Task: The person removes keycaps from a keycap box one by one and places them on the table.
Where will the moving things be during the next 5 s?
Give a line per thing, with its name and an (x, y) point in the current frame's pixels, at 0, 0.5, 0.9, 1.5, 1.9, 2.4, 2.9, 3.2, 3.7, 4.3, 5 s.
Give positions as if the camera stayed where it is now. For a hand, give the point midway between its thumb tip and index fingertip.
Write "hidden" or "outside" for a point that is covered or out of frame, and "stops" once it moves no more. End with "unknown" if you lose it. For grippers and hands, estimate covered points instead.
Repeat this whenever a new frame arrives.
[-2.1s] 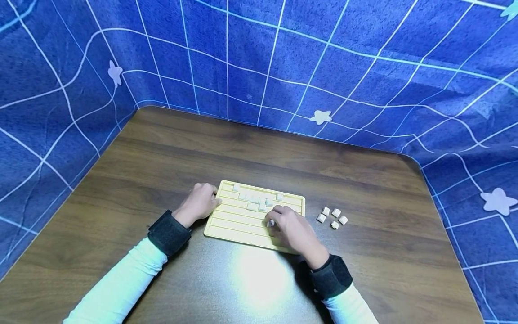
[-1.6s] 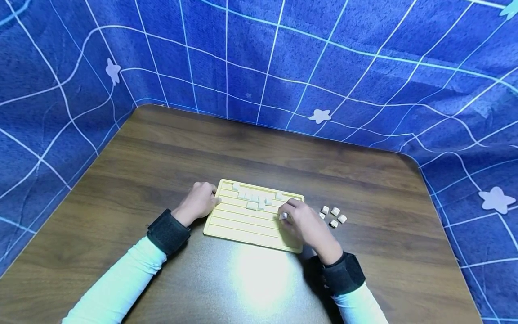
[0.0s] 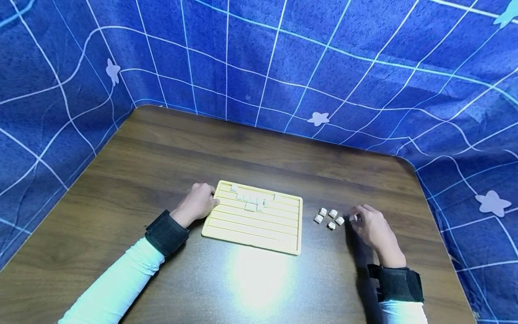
small white keycap: (277, 197) (277, 197) (277, 197) (277, 197) (277, 197) (277, 197) (276, 197) (277, 198) (277, 198) (278, 197) (295, 196)
right hand: (348, 219) (345, 220) (344, 220) (339, 213) (322, 204) (291, 197) (269, 197) (270, 198) (271, 199) (272, 198) (288, 198)

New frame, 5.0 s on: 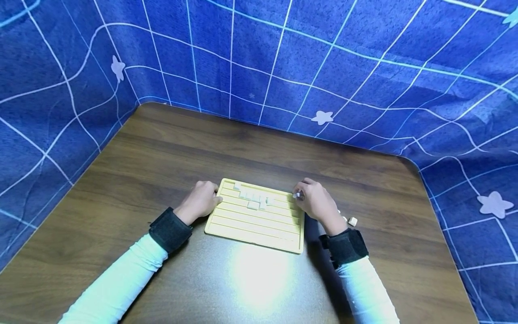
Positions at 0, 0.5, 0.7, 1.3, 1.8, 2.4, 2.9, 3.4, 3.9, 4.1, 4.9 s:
small white keycap: (298, 194) (314, 200) (316, 202) (316, 204) stops
small white keycap: (270, 201) (270, 201) (270, 201) (270, 201) (270, 201) (270, 201) (270, 201) (267, 204) (268, 206) (268, 205) (289, 202)
right hand: (291, 196) (308, 200) (310, 202) (311, 205) (311, 205) (295, 203) (262, 205) (261, 207) (264, 207) (264, 206) (283, 204)

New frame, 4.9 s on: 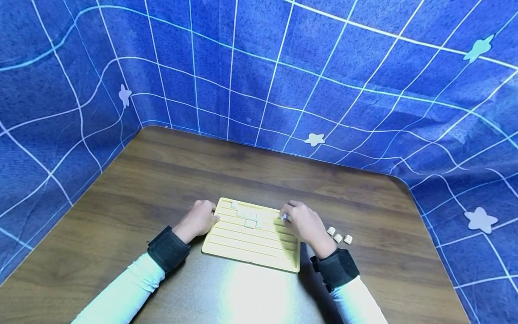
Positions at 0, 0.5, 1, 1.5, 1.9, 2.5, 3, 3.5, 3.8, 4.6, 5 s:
small white keycap: (285, 217) (304, 220) (310, 226) (310, 227) (310, 228) hidden hidden (310, 228) stops
right hand: (279, 219) (296, 222) (301, 227) (303, 228) (303, 228) (297, 223) (276, 217) (256, 218) (253, 219) (255, 225) (255, 226)

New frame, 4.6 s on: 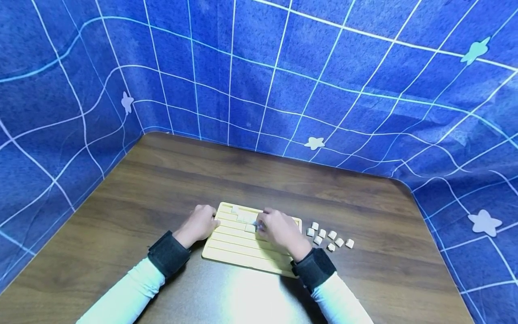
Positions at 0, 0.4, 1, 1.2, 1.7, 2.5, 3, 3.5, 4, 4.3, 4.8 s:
small white keycap: (259, 228) (259, 228) (259, 229) (260, 226) (276, 223) (312, 233) (323, 245) stops
right hand: (255, 228) (255, 230) (254, 230) (256, 228) (271, 225) (305, 236) (318, 246) (317, 247) (316, 245) (313, 241) (293, 232)

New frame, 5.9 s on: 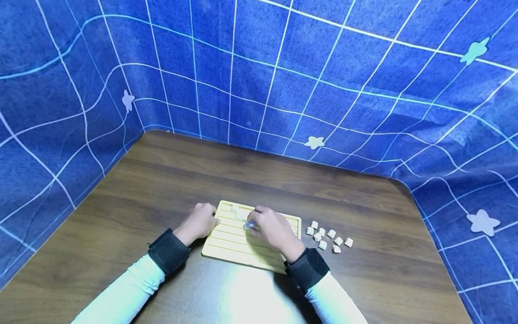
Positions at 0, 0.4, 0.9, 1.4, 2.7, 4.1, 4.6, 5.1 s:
small white keycap: (250, 226) (250, 226) (249, 227) (249, 227) (279, 228) (313, 244) stops
right hand: (244, 226) (245, 227) (248, 227) (248, 226) (277, 228) (309, 246) (305, 241) (281, 223)

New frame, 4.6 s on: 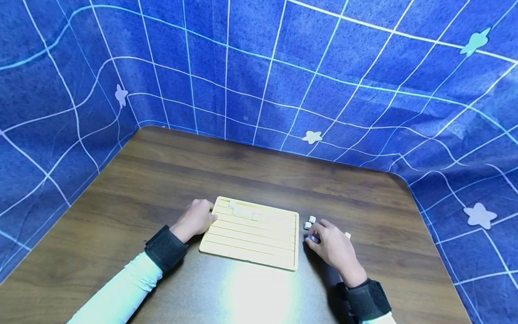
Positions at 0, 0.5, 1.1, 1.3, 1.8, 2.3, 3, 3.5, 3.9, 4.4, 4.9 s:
small white keycap: (256, 217) (256, 217) (256, 217) (254, 216) (254, 216) (254, 216) (262, 215) (280, 214) (293, 220) (311, 229) (323, 239)
right hand: (303, 237) (279, 220) (251, 210) (249, 212) (249, 217) (250, 218) (256, 216) (272, 216) (286, 221) (302, 231) (315, 240)

